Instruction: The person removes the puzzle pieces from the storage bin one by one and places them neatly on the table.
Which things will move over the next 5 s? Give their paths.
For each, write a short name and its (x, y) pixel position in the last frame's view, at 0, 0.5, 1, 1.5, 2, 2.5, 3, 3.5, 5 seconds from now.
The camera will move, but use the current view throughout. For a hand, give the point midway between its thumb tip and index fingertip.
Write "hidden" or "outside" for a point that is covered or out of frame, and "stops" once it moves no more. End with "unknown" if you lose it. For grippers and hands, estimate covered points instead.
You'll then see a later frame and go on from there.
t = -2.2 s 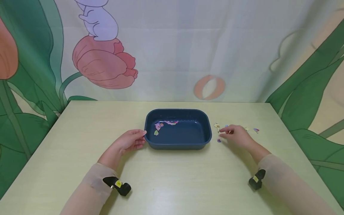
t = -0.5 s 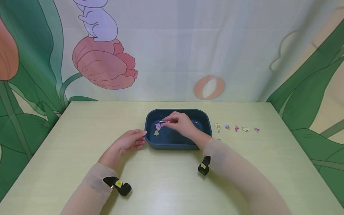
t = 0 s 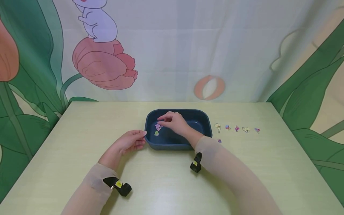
pink and purple puzzle piece: (158, 127) (158, 127) (158, 127) (156, 131) (157, 132) (158, 133) (162, 128) (170, 128) (190, 126)
right hand: (160, 121) (160, 131) (159, 132) (160, 132) (159, 131) (160, 131) (163, 127) (171, 127) (190, 125)

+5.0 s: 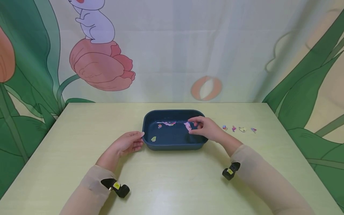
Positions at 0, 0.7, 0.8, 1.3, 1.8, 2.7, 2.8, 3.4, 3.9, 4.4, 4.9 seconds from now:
pink and purple puzzle piece: (188, 126) (194, 127) (196, 127) (203, 129) (211, 130) (220, 132) (221, 133) (225, 137) (226, 139) stops
right hand: (187, 125) (194, 127) (195, 127) (201, 128) (208, 129) (217, 132) (218, 132) (222, 135) stops

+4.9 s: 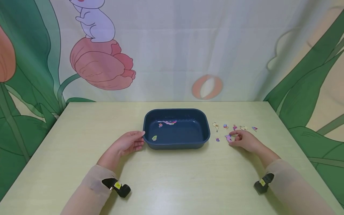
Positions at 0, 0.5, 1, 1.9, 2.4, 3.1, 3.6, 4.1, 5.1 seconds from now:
right hand: (224, 135) (221, 126) (205, 119) (165, 118) (158, 127) (157, 136) stops

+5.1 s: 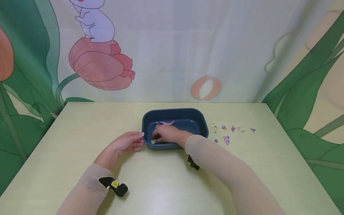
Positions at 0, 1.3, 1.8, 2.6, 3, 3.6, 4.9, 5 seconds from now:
green leaf-shaped puzzle piece: (153, 142) (163, 133) (173, 131) (192, 129) (197, 129) (205, 129) (224, 135) (225, 136)
right hand: (155, 138) (165, 132) (174, 131) (191, 129) (196, 129) (204, 128) (221, 134) (222, 134)

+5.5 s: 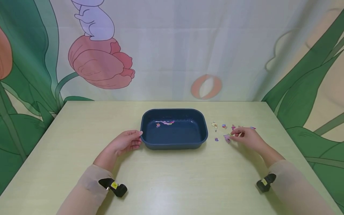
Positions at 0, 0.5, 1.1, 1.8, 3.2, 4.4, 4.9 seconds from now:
right hand: (226, 134) (230, 135) (233, 136) (232, 134) (198, 120) (159, 119) (160, 126)

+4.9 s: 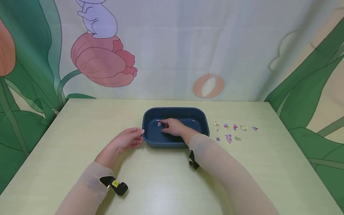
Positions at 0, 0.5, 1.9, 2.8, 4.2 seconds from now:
small reddish-pink puzzle piece: (159, 124) (161, 128) (161, 131) (175, 126) (216, 129)
right hand: (161, 125) (161, 128) (161, 129) (174, 126) (212, 129)

